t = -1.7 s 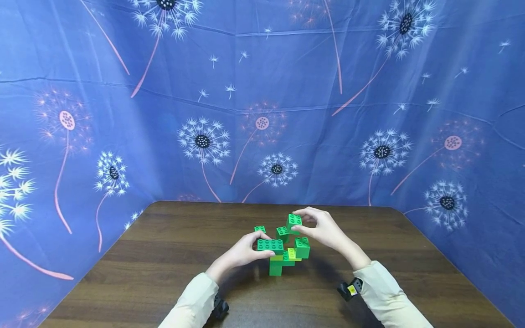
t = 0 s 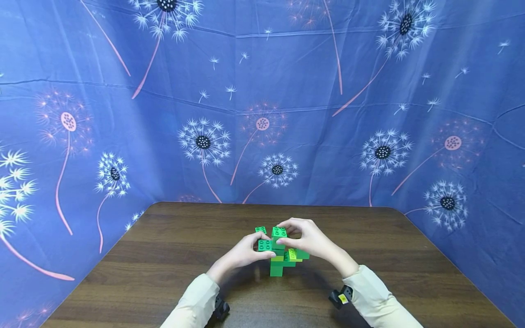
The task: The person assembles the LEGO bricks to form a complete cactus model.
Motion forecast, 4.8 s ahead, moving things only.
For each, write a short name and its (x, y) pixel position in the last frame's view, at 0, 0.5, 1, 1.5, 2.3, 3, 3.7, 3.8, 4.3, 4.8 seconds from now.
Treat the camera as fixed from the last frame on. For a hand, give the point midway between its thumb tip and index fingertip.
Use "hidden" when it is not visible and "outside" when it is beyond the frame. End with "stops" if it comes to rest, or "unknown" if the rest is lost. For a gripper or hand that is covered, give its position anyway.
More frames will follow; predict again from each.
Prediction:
right hand: (281, 237) (282, 238) (281, 239) (281, 239) (281, 240) (281, 241) (281, 241) (281, 241) (289, 235) (292, 228)

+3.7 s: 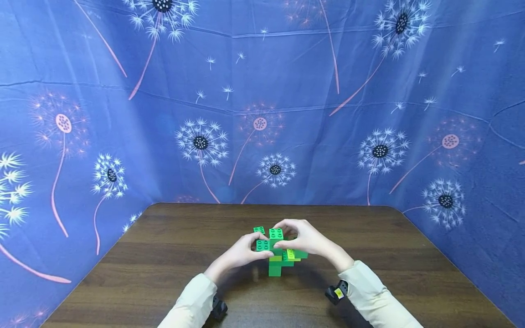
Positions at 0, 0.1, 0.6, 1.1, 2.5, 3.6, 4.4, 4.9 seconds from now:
green square brick: hidden hidden hidden (284, 234) (284, 234) (285, 235) (287, 231) (291, 225)
right hand: (279, 241) (279, 241) (287, 235) (290, 227) (287, 230) (288, 237) (291, 232) (294, 224)

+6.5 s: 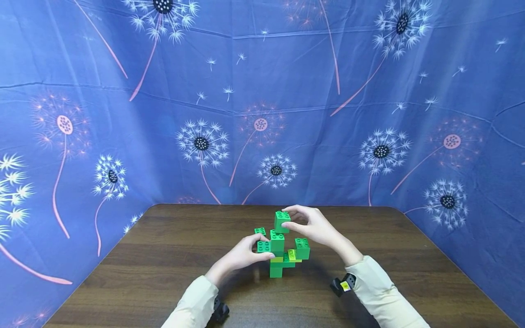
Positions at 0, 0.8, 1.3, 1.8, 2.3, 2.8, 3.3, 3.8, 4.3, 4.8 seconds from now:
right hand: (288, 219) (284, 224) (284, 226) (283, 228) (282, 228) (282, 229) (282, 230) (283, 236) stops

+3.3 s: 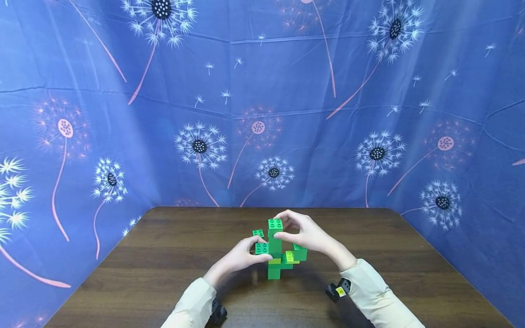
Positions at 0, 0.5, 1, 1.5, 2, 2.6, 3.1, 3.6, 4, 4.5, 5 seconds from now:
left hand: (274, 255) (275, 255) (274, 255) (274, 254) (274, 254) (268, 250) (265, 239) (262, 232) stops
right hand: (279, 230) (280, 236) (280, 238) (281, 239) (282, 240) (282, 240) (283, 240) stops

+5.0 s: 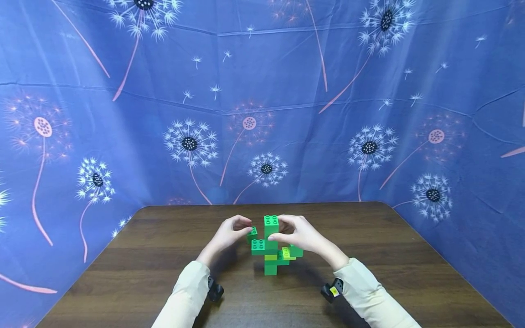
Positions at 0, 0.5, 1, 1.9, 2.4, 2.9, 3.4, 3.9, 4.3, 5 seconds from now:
green square brick: (253, 234) (253, 234) (252, 234) (248, 237) (246, 239) (245, 239) (244, 238) (244, 238) (243, 236) (242, 231)
left hand: (256, 227) (256, 228) (256, 231) (251, 235) (250, 237) (251, 239) (249, 238) (249, 236) (249, 235) (248, 230)

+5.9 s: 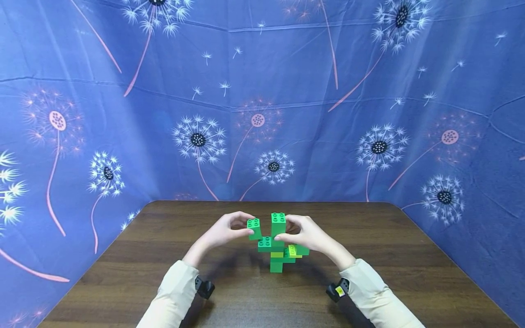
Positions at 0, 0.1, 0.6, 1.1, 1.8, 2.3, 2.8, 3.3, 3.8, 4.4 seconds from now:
left hand: (258, 227) (259, 227) (260, 232) (262, 234) (263, 234) (262, 236) (264, 236) stops

